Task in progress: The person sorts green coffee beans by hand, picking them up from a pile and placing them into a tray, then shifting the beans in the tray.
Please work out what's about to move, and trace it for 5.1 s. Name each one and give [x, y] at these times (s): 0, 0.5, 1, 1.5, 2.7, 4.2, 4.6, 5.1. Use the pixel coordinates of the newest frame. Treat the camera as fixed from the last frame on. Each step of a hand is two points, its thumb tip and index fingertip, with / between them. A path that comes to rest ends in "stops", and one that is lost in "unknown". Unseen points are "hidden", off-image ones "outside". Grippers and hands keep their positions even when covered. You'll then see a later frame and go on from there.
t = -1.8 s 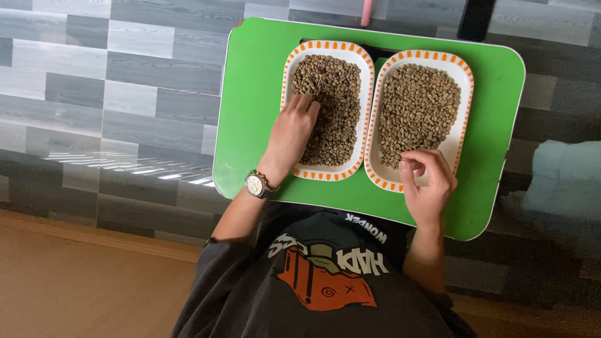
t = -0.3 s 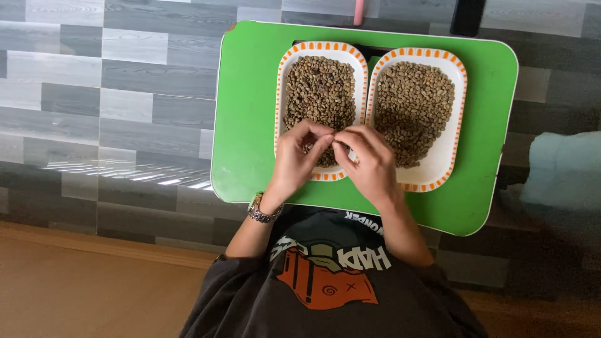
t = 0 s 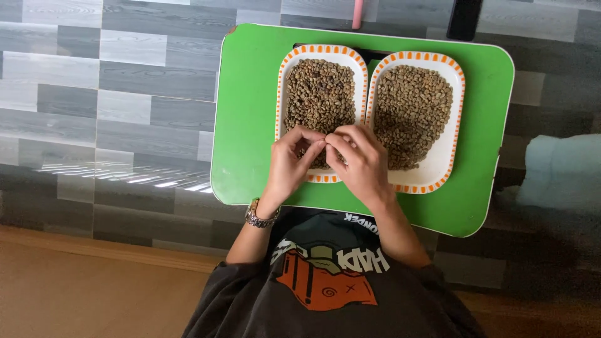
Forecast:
left hand: [324, 143]/[324, 140] [325, 147]/[323, 145] [367, 155]/[365, 152] [406, 158]/[398, 157] [308, 93]/[314, 92] [338, 139]/[329, 140] [387, 154]/[382, 154] [329, 127]/[333, 114]
right hand: [331, 141]/[328, 142] [329, 145]/[328, 145] [387, 149]/[392, 151] [414, 149]/[418, 155] [337, 96]/[336, 89] [397, 114]/[395, 116] [398, 119]/[399, 119] [399, 124]/[398, 123]

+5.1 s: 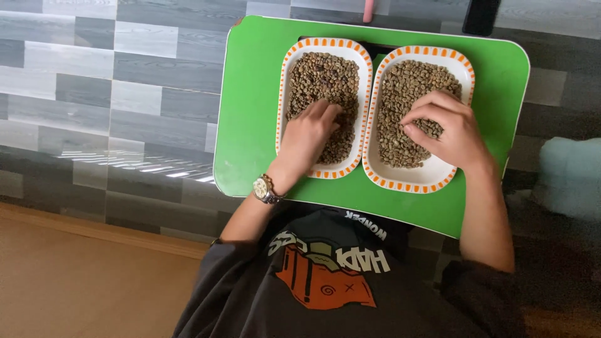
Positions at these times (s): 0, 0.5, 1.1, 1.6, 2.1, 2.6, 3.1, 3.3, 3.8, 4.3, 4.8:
left hand: [335, 124]/[339, 111] [328, 117]/[330, 112] [318, 118]/[326, 114] [324, 115]/[326, 113] [354, 138]/[354, 136] [380, 140]/[373, 142] [371, 126]/[362, 124] [341, 95]/[343, 88] [340, 91]/[341, 88] [377, 137]/[374, 138] [377, 134]/[378, 136]
right hand: [406, 122]/[405, 121] [384, 114]/[381, 114] [385, 116]/[382, 117] [385, 115]/[383, 116] [376, 133]/[377, 132] [385, 145]/[385, 141] [398, 127]/[405, 124] [393, 118]/[397, 118] [390, 119]/[393, 120] [380, 129]/[380, 128] [381, 136]/[386, 135]

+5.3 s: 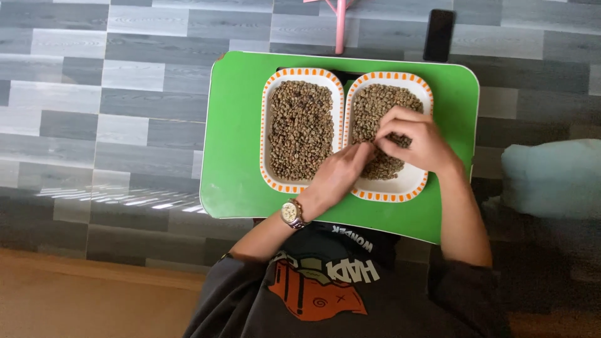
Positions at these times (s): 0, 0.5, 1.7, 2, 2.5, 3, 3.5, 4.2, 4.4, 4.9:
left hand: [367, 158]/[366, 155] [334, 140]/[334, 134] [314, 134]/[317, 133] [352, 146]/[351, 147] [357, 142]/[360, 149] [363, 147]/[372, 147] [360, 149]/[373, 143] [381, 174]/[377, 148] [344, 146]/[346, 132] [300, 119]/[306, 116]
right hand: [376, 140]/[378, 139] [377, 126]/[375, 128] [370, 131]/[367, 132] [360, 144]/[359, 143] [368, 149]/[369, 145] [372, 150]/[375, 150] [376, 155]/[376, 143] [375, 156]/[376, 142] [374, 151]/[377, 142] [373, 149]/[375, 141]

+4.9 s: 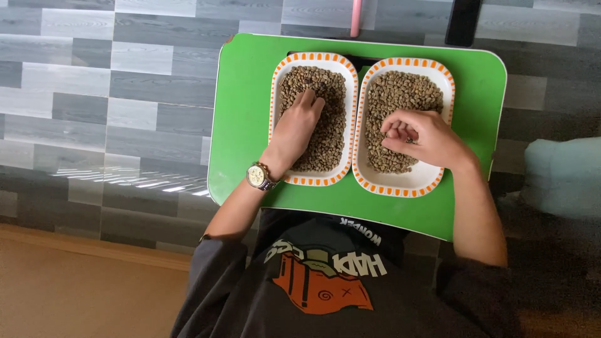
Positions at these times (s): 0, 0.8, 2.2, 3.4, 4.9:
left hand: [309, 110]/[315, 107] [346, 134]/[353, 135] [382, 137]/[381, 133] [324, 141]/[325, 139] [326, 154]/[326, 151]
right hand: [384, 143]/[386, 134] [376, 143]/[379, 137] [377, 144]/[387, 126] [343, 111]/[331, 110] [333, 154]/[328, 149]

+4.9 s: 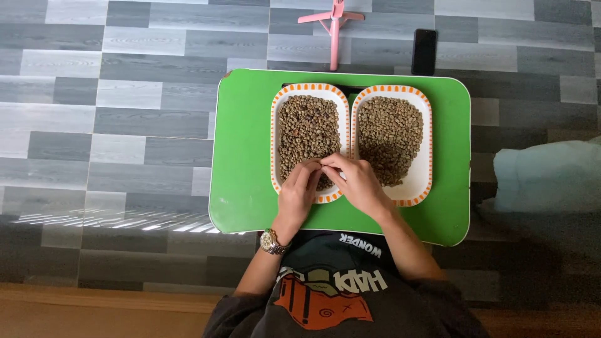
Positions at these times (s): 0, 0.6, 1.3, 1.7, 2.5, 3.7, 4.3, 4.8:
green coffee bean: [320, 163] [318, 163] [343, 167] hidden hidden hidden hidden hidden
left hand: [322, 169]/[322, 167] [317, 169]/[318, 165] [320, 169]/[324, 166] [360, 175]/[365, 173] [392, 171]/[395, 171] [303, 135]/[305, 130] [311, 137]/[314, 136] [329, 161]/[333, 155]
right hand: [327, 170]/[321, 165] [321, 164]/[320, 165] [346, 167]/[349, 165] [384, 171]/[396, 173] [414, 165]/[413, 173] [388, 159]/[392, 165] [356, 155]/[360, 155] [330, 156]/[332, 153]

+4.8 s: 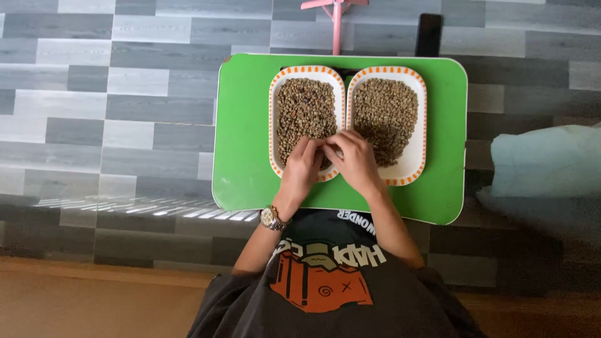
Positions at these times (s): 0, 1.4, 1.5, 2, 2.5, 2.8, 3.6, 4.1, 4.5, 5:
green coffee bean: [323, 142] [348, 150] [354, 150] hidden hidden hidden hidden hidden hidden hidden
left hand: [321, 150]/[325, 144] [346, 155]/[346, 154] [352, 155]/[351, 154] [347, 144]/[352, 140] [312, 119]/[312, 113] [315, 116]/[315, 113] [352, 143]/[353, 146] [353, 147]/[357, 153] [352, 150]/[365, 148] [312, 118]/[311, 108]
right hand: [325, 146]/[326, 143] [349, 153]/[350, 153] [359, 151]/[359, 150] [385, 144]/[390, 145] [377, 144]/[387, 148] [376, 145]/[384, 149] [367, 145]/[363, 143] [367, 153]/[368, 152] [375, 151]/[380, 150] [374, 149]/[377, 149]

